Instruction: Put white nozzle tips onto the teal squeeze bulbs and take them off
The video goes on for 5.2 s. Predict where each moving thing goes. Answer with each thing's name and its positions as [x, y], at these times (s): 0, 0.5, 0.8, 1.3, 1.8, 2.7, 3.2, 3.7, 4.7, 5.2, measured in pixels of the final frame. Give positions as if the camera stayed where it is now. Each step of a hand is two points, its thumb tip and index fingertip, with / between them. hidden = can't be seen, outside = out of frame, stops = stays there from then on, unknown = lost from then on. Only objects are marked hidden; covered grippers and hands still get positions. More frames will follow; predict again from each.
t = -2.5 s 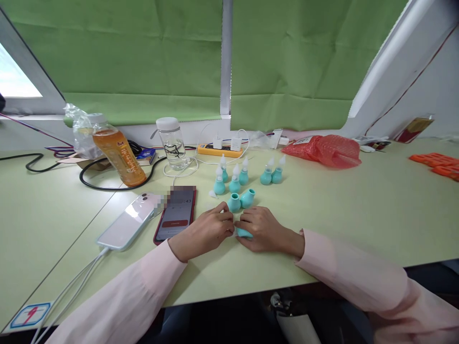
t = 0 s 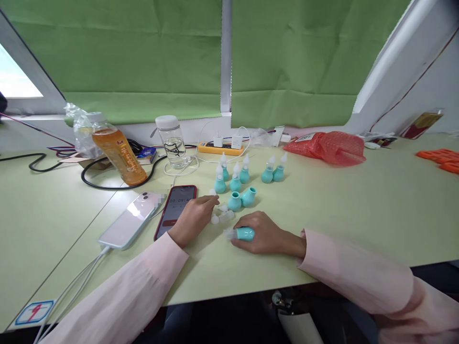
teal squeeze bulb: [245, 234] [246, 231] [248, 236] [274, 183] [258, 190] hidden hidden [256, 189] stops
teal squeeze bulb: [235, 184] [235, 184] [235, 184] [235, 184] [235, 184] [234, 185] [255, 188] [243, 241] [246, 233] [246, 231]
white nozzle tip: [230, 234] [232, 229] [233, 234] [238, 224] [230, 217] hidden hidden hidden hidden hidden
white nozzle tip: [237, 171] [237, 171] [237, 171] [237, 171] [237, 171] [236, 170] [256, 175] [222, 233] [233, 222] [232, 221]
left hand: [212, 205]/[221, 205] [239, 224]/[225, 237] [235, 217]/[222, 237] [233, 231]/[232, 222] [225, 223]/[224, 218] [225, 224]/[226, 217] [224, 216]/[224, 217] [231, 209]/[218, 235] [231, 222]/[239, 213] [229, 220]/[232, 223]
right hand: [235, 240]/[236, 237] [232, 240]/[233, 236] [235, 251]/[237, 247] [270, 174]/[269, 175] [259, 184]/[254, 181] [233, 178]/[240, 181] [250, 191]/[246, 186] [232, 244]/[229, 241] [234, 221]/[232, 230] [235, 221]/[236, 230]

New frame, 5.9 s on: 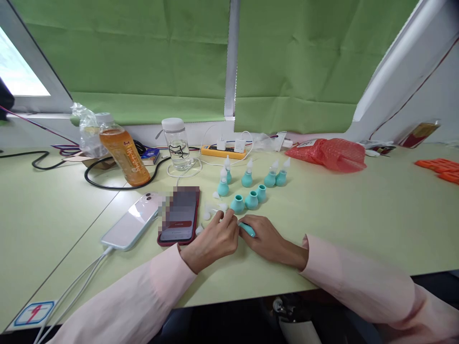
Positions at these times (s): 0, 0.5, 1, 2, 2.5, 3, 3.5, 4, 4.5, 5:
teal squeeze bulb: [247, 229] [249, 234] [250, 234] [248, 237] [250, 250] [249, 217] [245, 217] stops
teal squeeze bulb: [223, 189] [223, 189] [223, 189] [223, 189] [223, 189] [223, 189] [223, 189] [223, 189] [257, 202] [248, 255]
white nozzle tip: [237, 223] [237, 223] [238, 221] [231, 232] [233, 248] [233, 221] hidden hidden hidden hidden
white nozzle tip: [223, 175] [223, 175] [223, 175] [223, 175] [223, 175] [223, 175] [223, 175] [234, 178] [250, 183] [221, 231]
left hand: [232, 228]/[230, 229] [231, 223]/[228, 228] [233, 223]/[238, 222] [240, 230]/[233, 226] [241, 233]/[225, 251] [230, 226]/[230, 220] [227, 225]/[231, 221] [229, 225]/[230, 219] [216, 209]/[221, 219] [231, 209]/[222, 237]
right hand: [240, 228]/[243, 236] [238, 224]/[239, 234] [238, 222]/[237, 231] [236, 243]/[239, 243] [238, 265]/[242, 264] [243, 214]/[246, 216] [243, 217]/[244, 204] [221, 192]/[216, 176] [255, 209]/[244, 210] [247, 264]/[240, 269]

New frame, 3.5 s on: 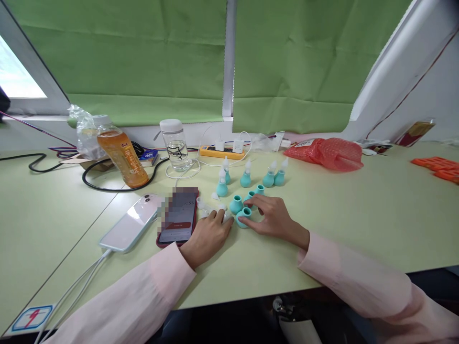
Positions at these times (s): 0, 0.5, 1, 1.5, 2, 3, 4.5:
teal squeeze bulb: [222, 190] [222, 190] [256, 202] [247, 255] [245, 251] [254, 228] [258, 234]
white nozzle tip: [222, 176] [233, 179] [249, 184] [220, 232] hidden hidden hidden
translucent nozzle collar: hidden hidden hidden [236, 253] [229, 244] [238, 219] [234, 228]
left hand: [227, 226]/[231, 222] [228, 226]/[229, 220] [216, 210]/[220, 220] [230, 209]/[222, 238] [218, 207]/[221, 203] [233, 224]/[241, 223] [235, 220]/[235, 228]
right hand: [242, 217]/[243, 205] [220, 193]/[215, 177] [254, 210]/[243, 211] [247, 264]/[240, 269] [238, 253]/[229, 240] [244, 229]/[246, 222] [247, 239]/[251, 236]

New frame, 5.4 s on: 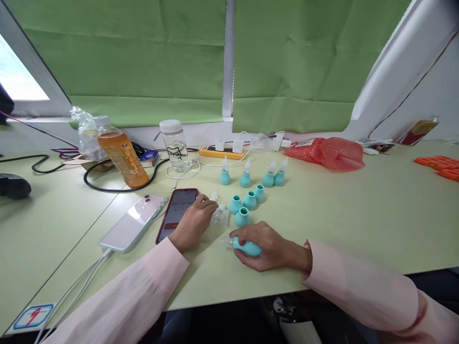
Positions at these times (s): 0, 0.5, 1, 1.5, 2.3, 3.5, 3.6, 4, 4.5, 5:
teal squeeze bulb: [248, 247] [253, 237] [249, 245] [272, 220] [257, 216] stops
teal squeeze bulb: [245, 180] [245, 180] [245, 180] [245, 180] [245, 180] [269, 200] [247, 243] [240, 261] [239, 254] [244, 238]
white nozzle tip: [247, 167] [247, 167] [247, 167] [247, 167] [247, 167] [273, 175] [231, 236] [225, 248] [225, 221] hidden
translucent nozzle collar: [227, 243] [235, 236] [230, 244] [225, 230] hidden hidden hidden hidden hidden hidden
translucent nozzle collar: hidden hidden hidden hidden hidden hidden [242, 241] [232, 250] [227, 249] [223, 228]
left hand: [216, 208]/[222, 209] [238, 236]/[227, 242] unknown
right hand: [240, 250]/[238, 246] [240, 242]/[240, 235] [234, 252]/[242, 245] [262, 235]/[254, 218] [261, 215]/[262, 210] [262, 208]/[253, 202] [241, 252]/[234, 248] [237, 264]/[229, 266] [238, 264]/[221, 262] [235, 239]/[228, 225]

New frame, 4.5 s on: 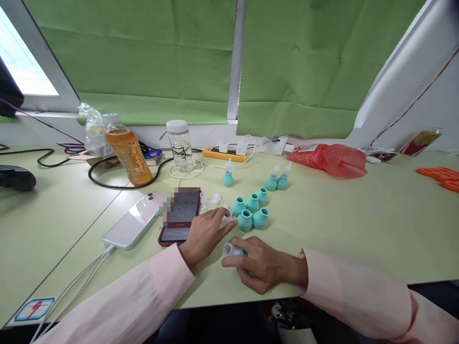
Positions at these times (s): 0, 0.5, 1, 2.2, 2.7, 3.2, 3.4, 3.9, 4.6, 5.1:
teal squeeze bulb: [242, 256] [247, 240] [251, 232] [252, 228] [251, 228] [258, 223] [261, 223] [250, 236] [247, 251] [283, 197]
translucent nozzle collar: [229, 250] [227, 229] [235, 224] [235, 221] [236, 220] [239, 213] [242, 213] [230, 230] [230, 250] [233, 239]
left hand: [234, 223]/[228, 220] [216, 214]/[228, 209] [233, 227]/[237, 222] [227, 221]/[231, 220] [231, 227]/[239, 219] [215, 202]/[216, 203] [229, 224]/[233, 226] [223, 220]/[230, 220] [243, 237]/[224, 257] [241, 245]/[234, 236]
right hand: [240, 266]/[223, 263] [237, 241]/[231, 227] [243, 233]/[237, 221] [243, 229]/[237, 219] [243, 229]/[237, 218] [248, 225]/[245, 213] [250, 225]/[247, 212] [238, 243]/[239, 231] [234, 265]/[240, 255] [277, 196]/[276, 187]

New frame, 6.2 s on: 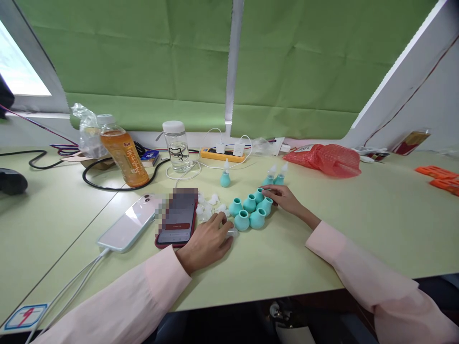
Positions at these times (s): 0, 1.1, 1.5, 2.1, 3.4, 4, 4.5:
teal squeeze bulb: [268, 182] [268, 182] [268, 183] [255, 278] hidden [251, 254] [249, 256]
teal squeeze bulb: [278, 181] [278, 181] [279, 179] [256, 263] hidden [263, 233] [261, 235]
left hand: [231, 238]/[233, 230] [231, 237]/[233, 229] [231, 235]/[233, 228] [232, 250]/[228, 245] [225, 222]/[228, 216] [235, 230]/[238, 237] [231, 235]/[236, 235]
right hand: [263, 192]/[259, 191] [283, 177]/[302, 165] [268, 177]/[274, 175] [239, 274]/[251, 264] unknown

